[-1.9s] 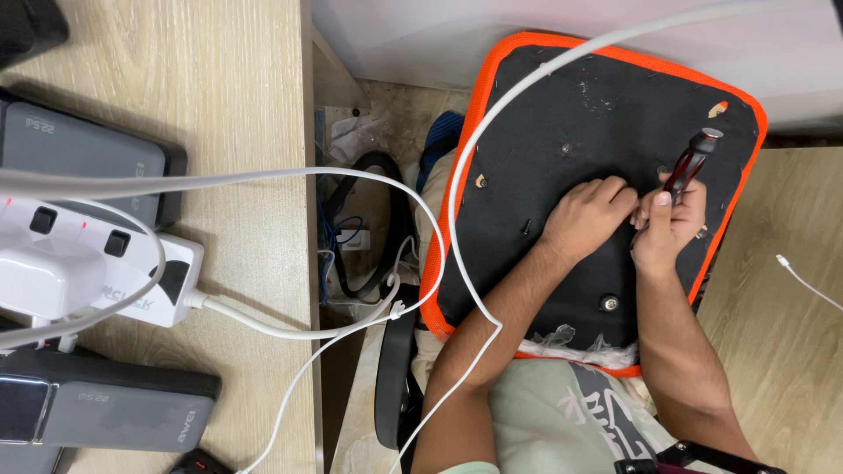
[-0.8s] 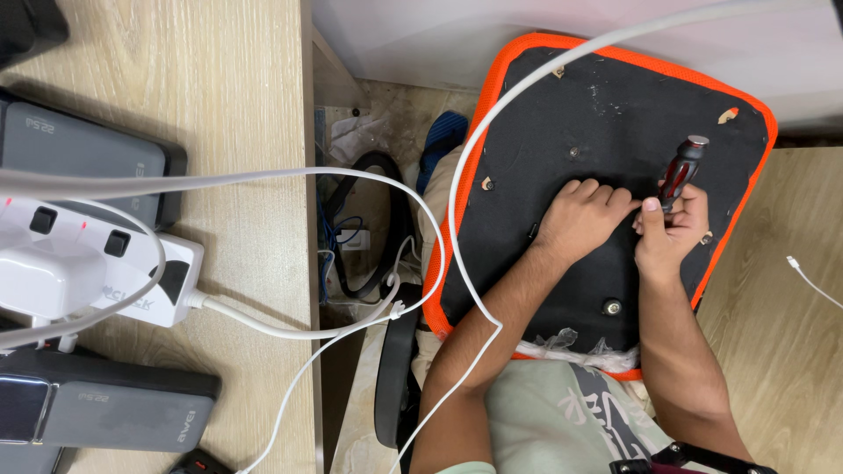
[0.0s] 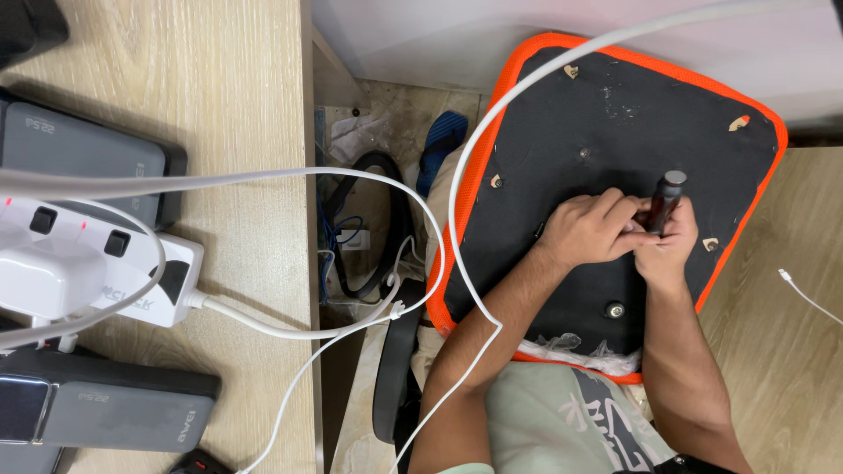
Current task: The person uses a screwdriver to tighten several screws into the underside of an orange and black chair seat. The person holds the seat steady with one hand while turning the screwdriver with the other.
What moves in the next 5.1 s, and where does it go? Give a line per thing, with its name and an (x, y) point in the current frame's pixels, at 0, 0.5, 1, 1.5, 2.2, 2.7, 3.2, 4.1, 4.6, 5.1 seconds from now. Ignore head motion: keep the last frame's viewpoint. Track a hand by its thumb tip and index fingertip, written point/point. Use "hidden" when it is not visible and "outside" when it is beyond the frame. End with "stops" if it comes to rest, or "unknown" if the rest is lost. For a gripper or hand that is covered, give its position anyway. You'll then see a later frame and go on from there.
red and black screwdriver: (661, 211) (654, 210) (697, 203) (684, 198) (730, 229) (723, 260) (709, 248) (725, 211) (725, 183) (723, 170)
orange and black chair seat: (599, 205) (605, 205) (601, 205) (596, 206) (603, 205) (601, 204) (602, 204) (594, 193) stops
left hand: (656, 239)/(634, 205) (661, 228)/(631, 195) (656, 212)/(652, 189) (644, 209)/(648, 196) (642, 218)/(645, 214) (637, 224)/(647, 217) (637, 221)/(646, 213) (632, 201)/(639, 194) (625, 174)/(625, 162) (580, 144)/(580, 136)
right hand: (625, 217)/(648, 209) (623, 222)/(640, 212) (662, 205)/(684, 191) (648, 200)/(667, 187) (751, 239)/(739, 207) (729, 274)/(743, 241) (691, 256)/(691, 231) (697, 201)/(712, 192) (705, 187)/(690, 178) (721, 177)/(702, 164)

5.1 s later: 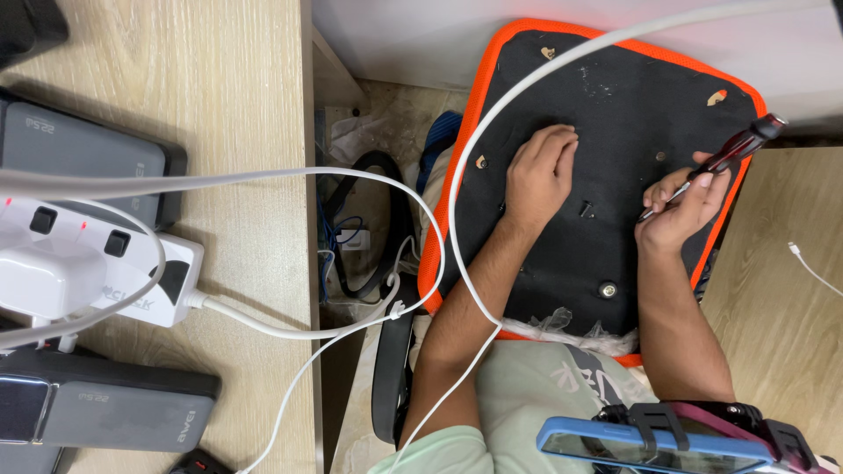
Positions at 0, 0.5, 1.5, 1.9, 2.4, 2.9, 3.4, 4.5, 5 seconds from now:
red and black screwdriver: (714, 165) (711, 163) (688, 163) (737, 164) (776, 169) (793, 186) (790, 212) (778, 209) (778, 206)
orange and black chair seat: (586, 187) (584, 187) (580, 189) (579, 190) (576, 198) (575, 197) (573, 197) stops
left hand: (573, 141)/(573, 133) (573, 136)/(577, 124) (654, 172)/(657, 148) (638, 171)/(640, 149) (611, 181)/(609, 163) (612, 190)/(613, 173) (611, 186)/(610, 169) (607, 182)/(606, 166) (608, 186)/(612, 173)
right hand: (712, 172)/(694, 159) (707, 172)/(689, 163) (685, 177)/(664, 170) (729, 175)/(713, 176) (795, 184)/(751, 169) (820, 195)/(789, 180) (838, 239)/(755, 228) (839, 252)/(795, 191) outside/(813, 182)

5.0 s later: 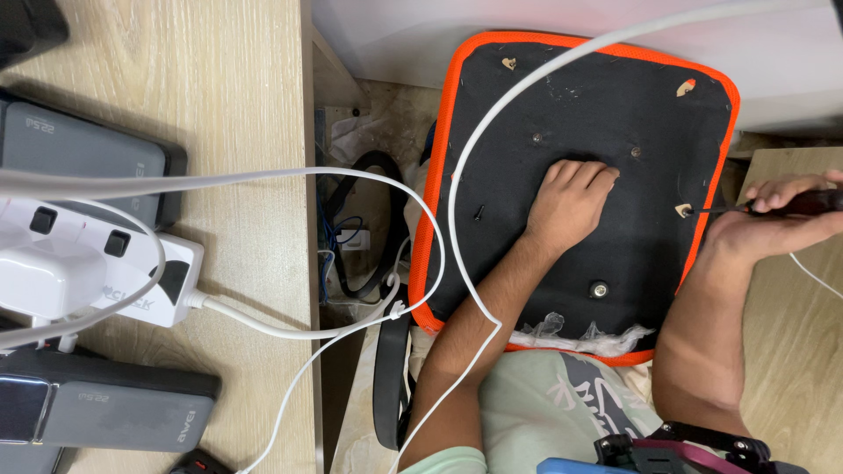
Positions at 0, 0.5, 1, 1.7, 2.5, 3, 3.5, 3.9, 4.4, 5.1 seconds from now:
red and black screwdriver: (782, 205) (771, 191) (780, 197) (774, 201) (773, 233) (769, 203) (767, 217) (767, 216) (769, 220) (774, 229)
left hand: (610, 185)/(614, 172) (601, 192)/(619, 185) (605, 190)/(617, 182) (615, 191)/(621, 176) (700, 220)/(709, 210) (705, 219)/(711, 210) (700, 222)/(707, 217) (696, 223)/(705, 215) (698, 226)/(704, 217) (703, 234)/(709, 224)
right hand: outside/(817, 181) (840, 200)/(788, 175) (837, 215)/(804, 173) (814, 211)/(784, 186) (781, 229)/(749, 203) (749, 203)/(731, 199) (736, 202)/(727, 204) (735, 206)/(725, 206) (740, 212)/(726, 211) (750, 218)/(735, 214)

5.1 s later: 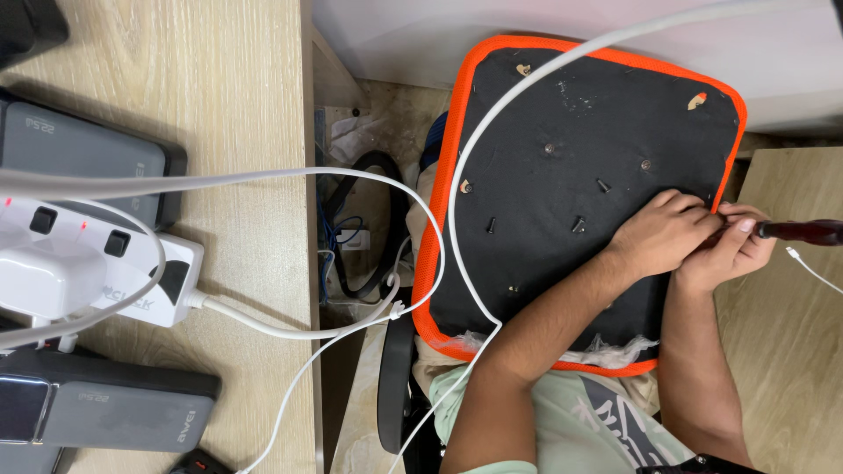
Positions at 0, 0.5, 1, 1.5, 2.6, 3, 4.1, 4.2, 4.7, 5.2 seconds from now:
red and black screwdriver: (773, 230) (776, 221) (770, 211) (770, 209) (774, 212) (777, 211) (783, 215) stops
left hand: (703, 236)/(709, 226) (696, 220)/(705, 208) (693, 218)/(702, 208) (695, 211)/(698, 198) (695, 217)/(705, 198) (700, 213)/(704, 199) (701, 212)/(707, 195) (699, 215)/(707, 196) (697, 217)/(704, 203) (698, 215)/(703, 202)
right hand: (750, 220)/(734, 216) (750, 208)/(731, 207) (743, 196)/(724, 199) (742, 196)/(722, 199) (746, 200)/(731, 199) (751, 201)/(739, 198) (776, 218)/(783, 203) (786, 219)/(782, 200) (786, 227)/(787, 199) (772, 218)/(791, 207)

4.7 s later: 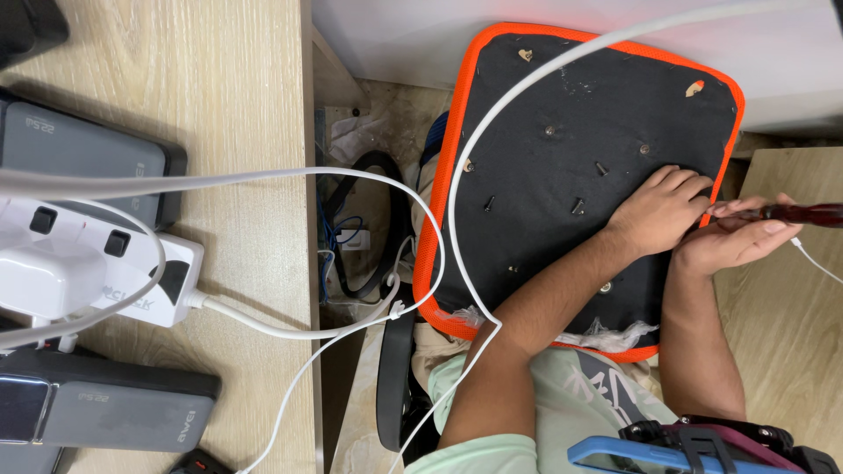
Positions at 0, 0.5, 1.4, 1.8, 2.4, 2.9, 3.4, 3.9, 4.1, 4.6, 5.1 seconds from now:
red and black screwdriver: (778, 213) (780, 215) (772, 216) (776, 217) (774, 223) (768, 218) (772, 218) (772, 212) (770, 212) (771, 209) (790, 232)
right hand: (782, 224)/(783, 197) (768, 216)/(787, 204) (742, 202)/(781, 197) (745, 200)/(779, 196) (753, 216)/(759, 202) (749, 219)/(757, 201) (766, 223)/(763, 200) (770, 221)/(772, 202) (777, 226)/(768, 197) (775, 226)/(759, 199) (788, 230)/(797, 211)

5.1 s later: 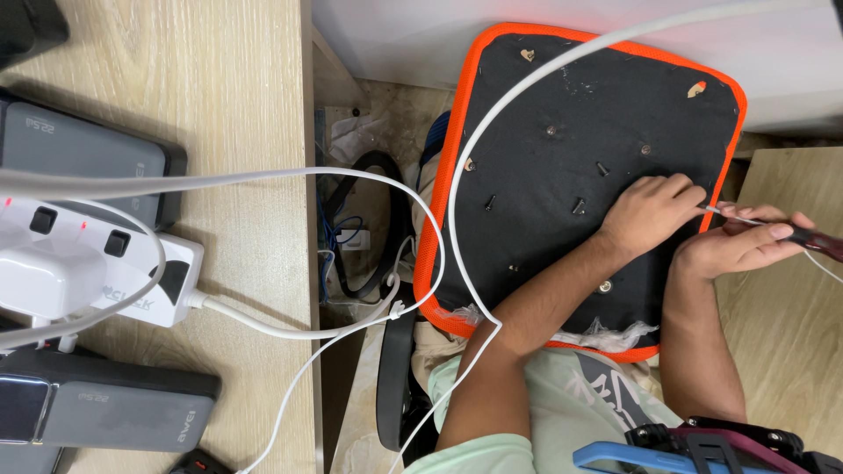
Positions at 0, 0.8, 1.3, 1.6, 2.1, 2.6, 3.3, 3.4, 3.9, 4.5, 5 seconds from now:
red and black screwdriver: (790, 233) (694, 170) (697, 169) (715, 176) (738, 197) (725, 201) (725, 207) (724, 208) (712, 208) (721, 196) (726, 150)
left hand: (698, 211)/(691, 201) (672, 200)/(668, 192) (673, 211)/(665, 201) (660, 198)/(666, 180) (549, 135)/(550, 131) (550, 150)/(553, 128) (609, 191)/(623, 177) (610, 190)/(620, 177) (613, 189)/(619, 178) (623, 198)/(622, 178) (630, 197)/(623, 182)
right hand: (788, 231)/(798, 212) (677, 186)/(690, 175) (689, 189)/(694, 179) (713, 193)/(702, 184) (725, 191)/(746, 182) (716, 193)/(750, 184) (711, 201)/(753, 192) (710, 201)/(752, 192) (693, 203)/(733, 189) (701, 187)/(738, 172) (697, 154)/(737, 119)

